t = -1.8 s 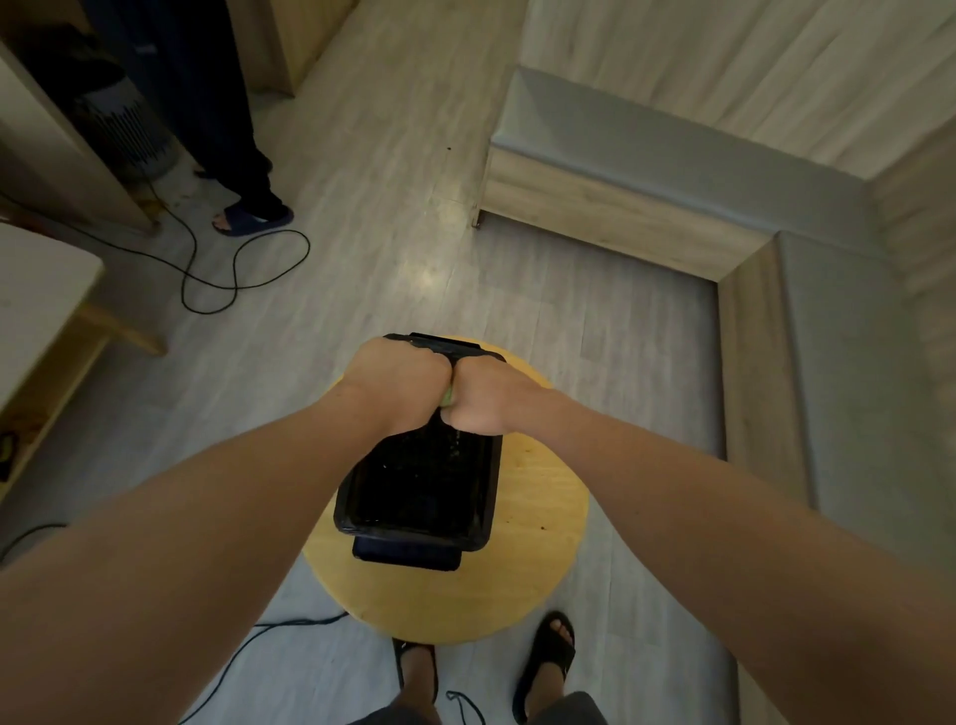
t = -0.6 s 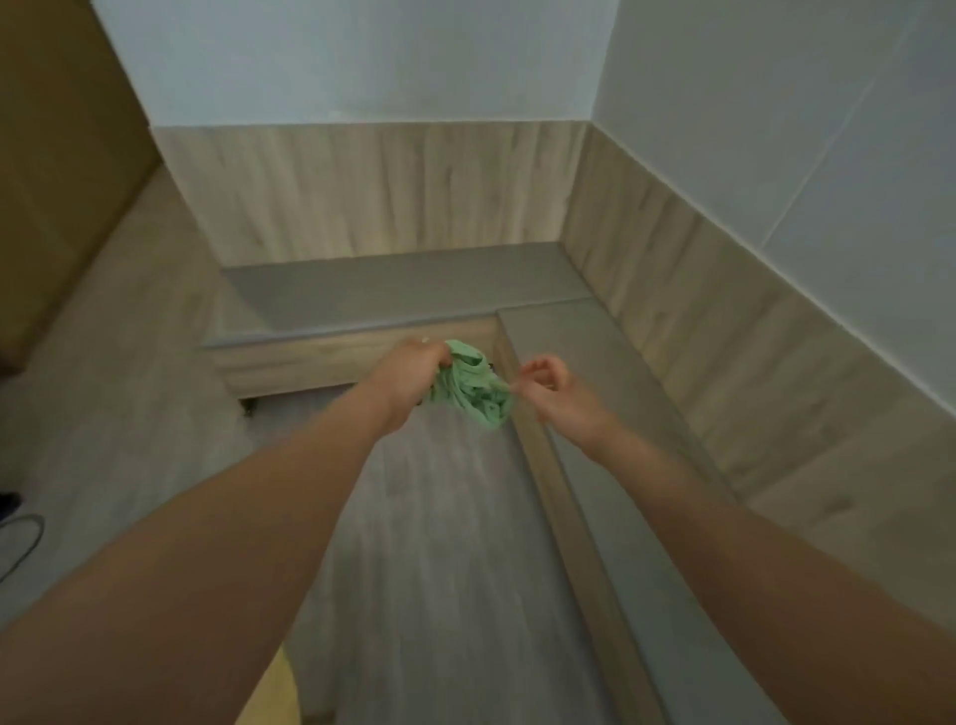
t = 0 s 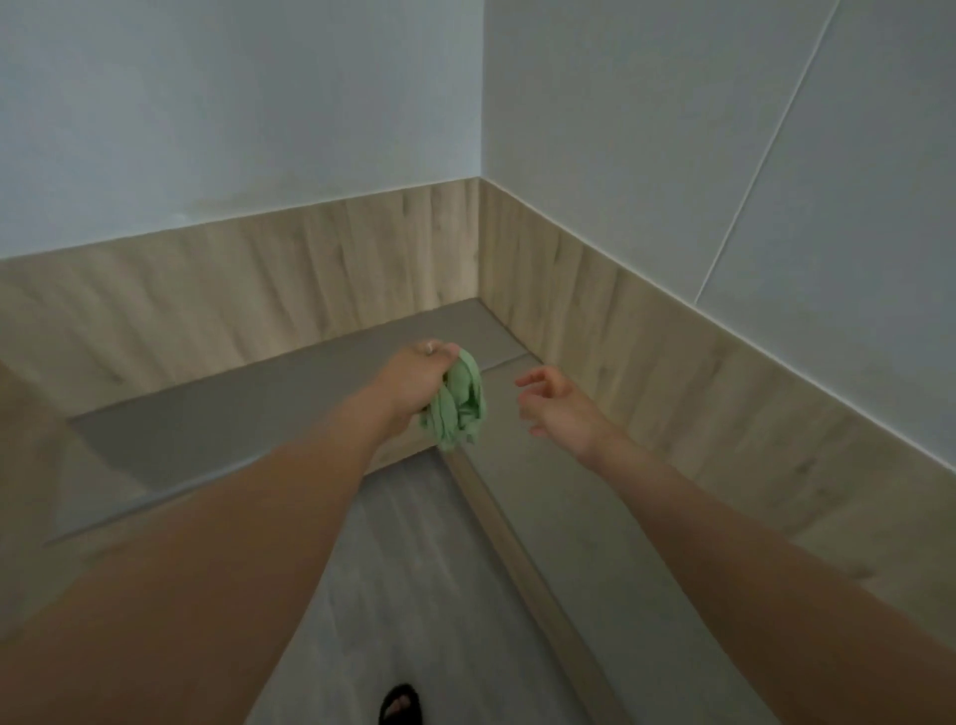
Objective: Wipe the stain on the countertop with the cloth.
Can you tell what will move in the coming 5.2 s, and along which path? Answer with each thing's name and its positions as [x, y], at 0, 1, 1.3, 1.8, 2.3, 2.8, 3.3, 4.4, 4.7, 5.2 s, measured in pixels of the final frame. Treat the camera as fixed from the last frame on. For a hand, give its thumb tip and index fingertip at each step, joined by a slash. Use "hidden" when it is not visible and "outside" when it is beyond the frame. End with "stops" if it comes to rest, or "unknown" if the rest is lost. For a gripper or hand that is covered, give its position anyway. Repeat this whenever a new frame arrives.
light green cloth: [456, 399] [472, 281] [501, 290] [478, 346] [475, 407] [471, 399] [478, 388] [546, 396] [543, 394] [492, 422]
left hand: [450, 347]/[460, 371] [490, 232]/[471, 240] [471, 267]/[463, 269] [460, 326]/[459, 324] [465, 408]/[472, 398] [459, 394]/[463, 382] [457, 372]/[456, 368] [477, 396]/[479, 385] [477, 396]/[478, 385] [475, 385]/[478, 385]
right hand: [519, 402]/[518, 390] [526, 278]/[529, 281] [534, 281]/[535, 284] [509, 346]/[510, 343] [470, 408]/[481, 405] [459, 401]/[468, 385] [464, 383]/[467, 372] [537, 395]/[545, 384] [531, 391]/[535, 377] [487, 430]/[484, 413]

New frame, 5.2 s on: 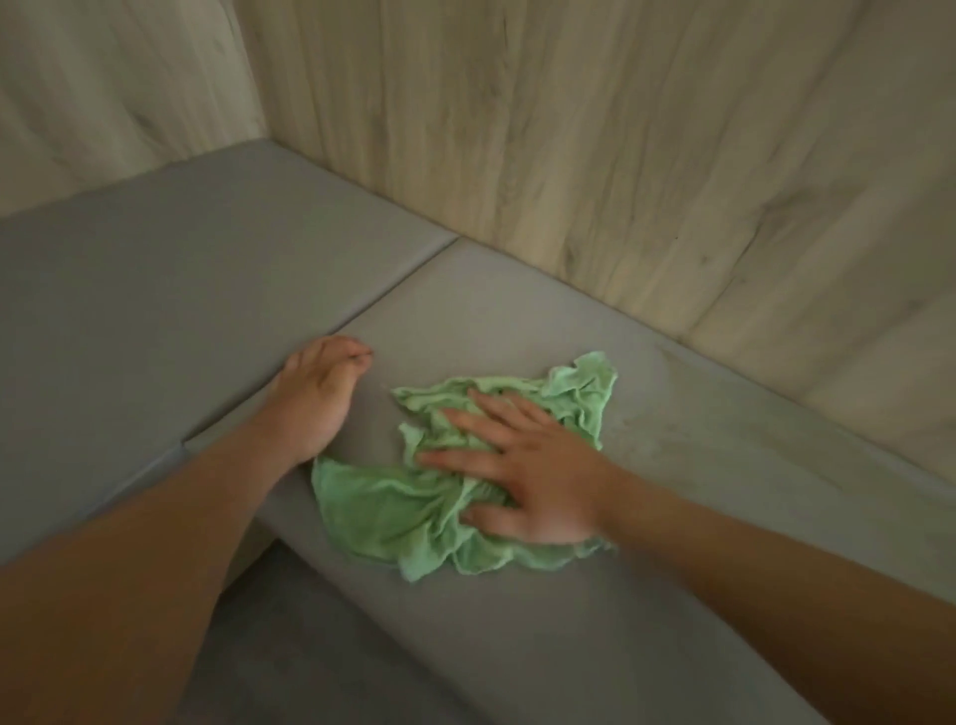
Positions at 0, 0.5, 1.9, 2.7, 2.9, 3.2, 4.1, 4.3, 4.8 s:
light green cloth: [471, 471] [489, 279] [643, 617] [639, 379] [656, 373] [866, 492] [809, 475] [744, 530] outside
left hand: [359, 355]/[368, 351] [383, 394]/[369, 353] [474, 420]/[465, 432] [570, 416]/[541, 390] [600, 448]/[569, 397] [597, 447]/[567, 395] [596, 455]/[567, 403] stops
right hand: [468, 507]/[430, 444] [436, 265]/[450, 237] [650, 663]/[594, 553] [589, 363]/[587, 325] [621, 361]/[611, 323] [826, 467]/[812, 420] [708, 440]/[726, 395] [640, 529]/[657, 453] outside

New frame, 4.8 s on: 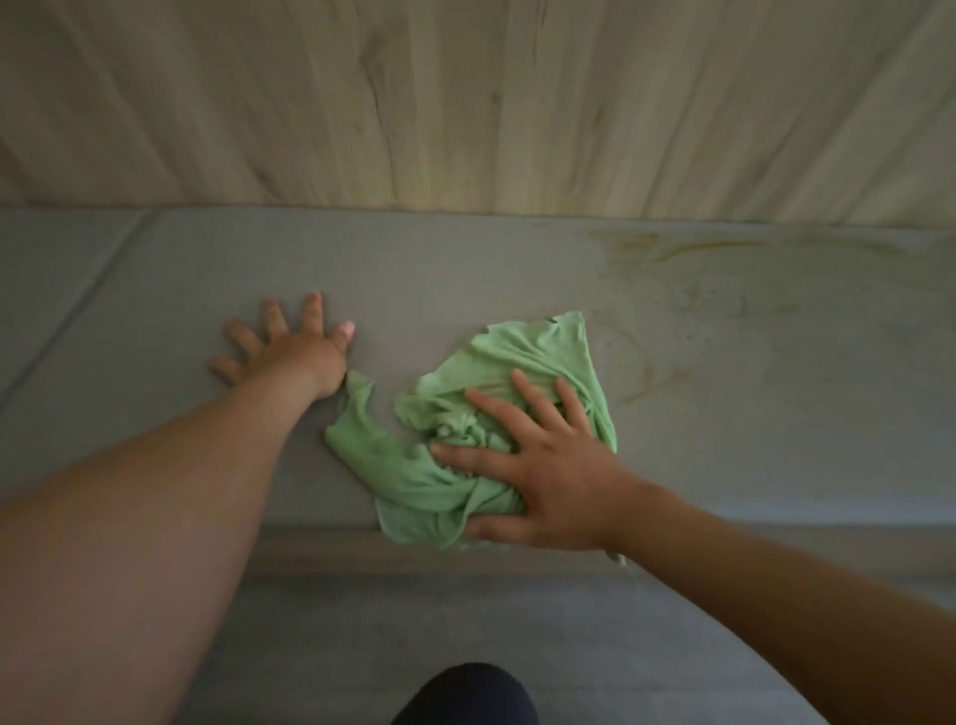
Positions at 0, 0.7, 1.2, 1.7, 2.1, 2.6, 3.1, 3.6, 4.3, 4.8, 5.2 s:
light green cloth: [485, 431] [640, 458] [561, 308] [545, 318] [501, 249] [704, 243] [576, 433] [638, 457] [693, 418] [599, 394] [495, 341]
left hand: [346, 322]/[311, 298] [456, 316]/[439, 305] [476, 311]/[461, 301] [467, 307]/[466, 310] [479, 303]/[446, 292] [486, 311]/[455, 299] [470, 309]/[457, 314] [620, 478]/[611, 419] [651, 349]/[635, 335] [413, 379]/[414, 372] [366, 374]/[373, 373]
right hand: [470, 525]/[440, 439] [593, 429]/[649, 337] [543, 240]/[597, 217] [521, 334]/[511, 291] [462, 266]/[459, 233] [664, 242]/[683, 229] [560, 487]/[545, 425] [653, 484]/[675, 466] [792, 332]/[787, 320] [546, 382]/[571, 333] [441, 364]/[453, 312]

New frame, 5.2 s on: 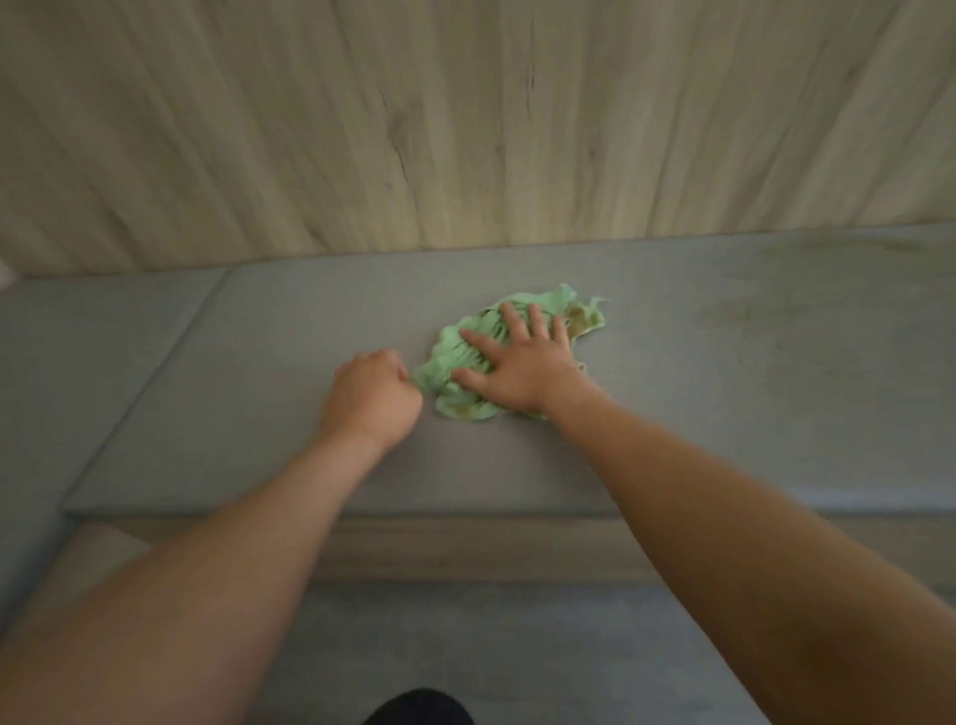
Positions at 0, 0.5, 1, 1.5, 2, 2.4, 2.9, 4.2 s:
light green cloth: [505, 353] [695, 464] [652, 457] [764, 388] [683, 280] [599, 279] [711, 261] [932, 441]
left hand: [393, 384]/[400, 384] [582, 373]/[576, 368] [591, 383]/[587, 374] [640, 351]/[611, 335] [668, 388]/[597, 321] [674, 391]/[588, 328] [670, 392]/[602, 323] [773, 346]/[744, 337]
right hand: [457, 374]/[468, 330] [696, 535]/[666, 435] [628, 530]/[608, 418] [724, 394]/[720, 327] [655, 268]/[670, 238] [579, 277]/[567, 251] [656, 254]/[685, 237] [925, 494]/[885, 394]

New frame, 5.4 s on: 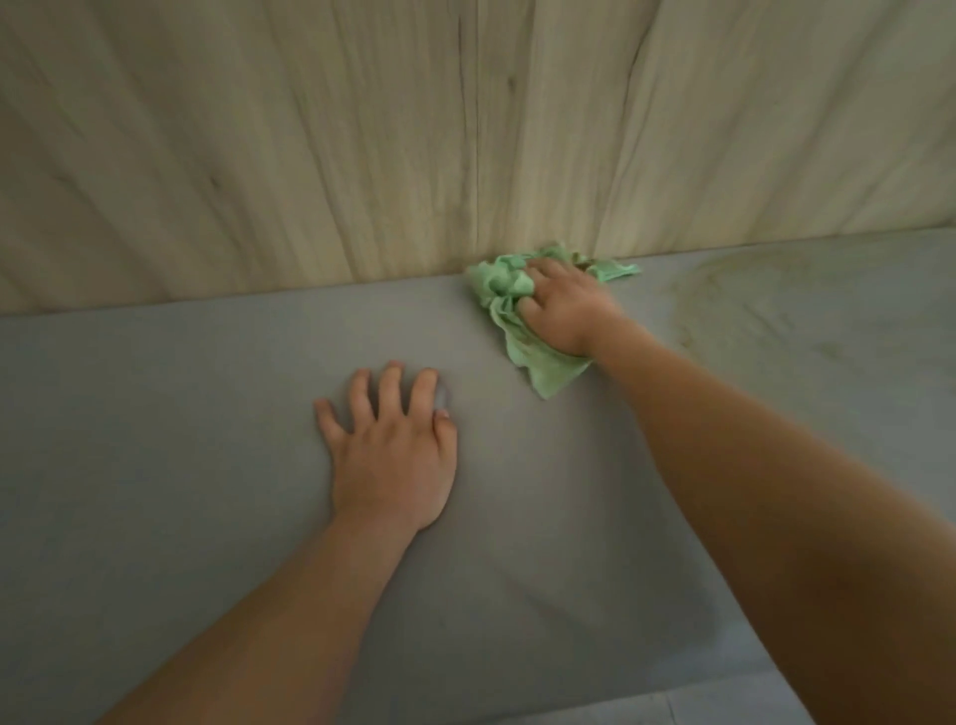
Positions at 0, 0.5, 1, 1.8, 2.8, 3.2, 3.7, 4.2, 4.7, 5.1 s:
light green cloth: [541, 306] [529, 347] [477, 608] [713, 359] [725, 286] [629, 349] [482, 511] [350, 461] [597, 588] [905, 503]
left hand: [439, 413]/[427, 380] [431, 414]/[430, 383] [397, 427]/[401, 422] [545, 374]/[526, 350] [548, 383]/[526, 357] [537, 375]/[526, 359] [277, 482]/[260, 453] [195, 481]/[215, 469] [517, 453]/[504, 435] [731, 405]/[714, 392]
right hand: [522, 300]/[522, 271] [480, 353]/[488, 308] [437, 685]/[442, 545] [657, 340]/[712, 296] [692, 270]/[724, 251] [589, 349]/[596, 308] [449, 538]/[442, 444] [295, 495]/[304, 427] [574, 631]/[566, 520] [862, 484]/[896, 422]

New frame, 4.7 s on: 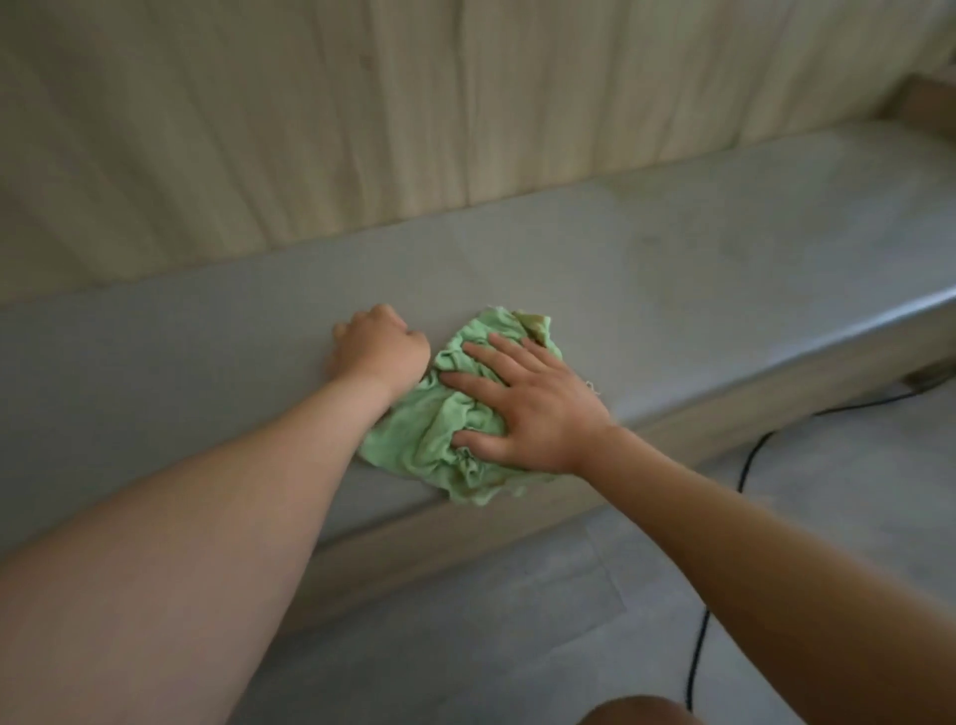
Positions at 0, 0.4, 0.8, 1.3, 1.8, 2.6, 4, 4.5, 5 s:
light green cloth: [475, 408] [684, 323] [654, 236] [616, 192] [653, 181] [609, 177] [763, 238] [724, 188] [664, 165]
left hand: [406, 334]/[400, 331] [563, 280]/[555, 277] [560, 265]/[537, 248] [560, 270]/[540, 247] [561, 268]/[539, 245] [560, 272]/[541, 247] [575, 257]/[547, 243] [670, 240]/[633, 223] [660, 252]/[623, 229]
right hand: [459, 434]/[449, 372] [650, 312]/[676, 273] [615, 221]/[651, 195] [586, 178]/[612, 171] [635, 170]/[663, 154] [577, 180]/[595, 165] [741, 255]/[735, 228] [706, 200]/[692, 182] [654, 170]/[643, 165]

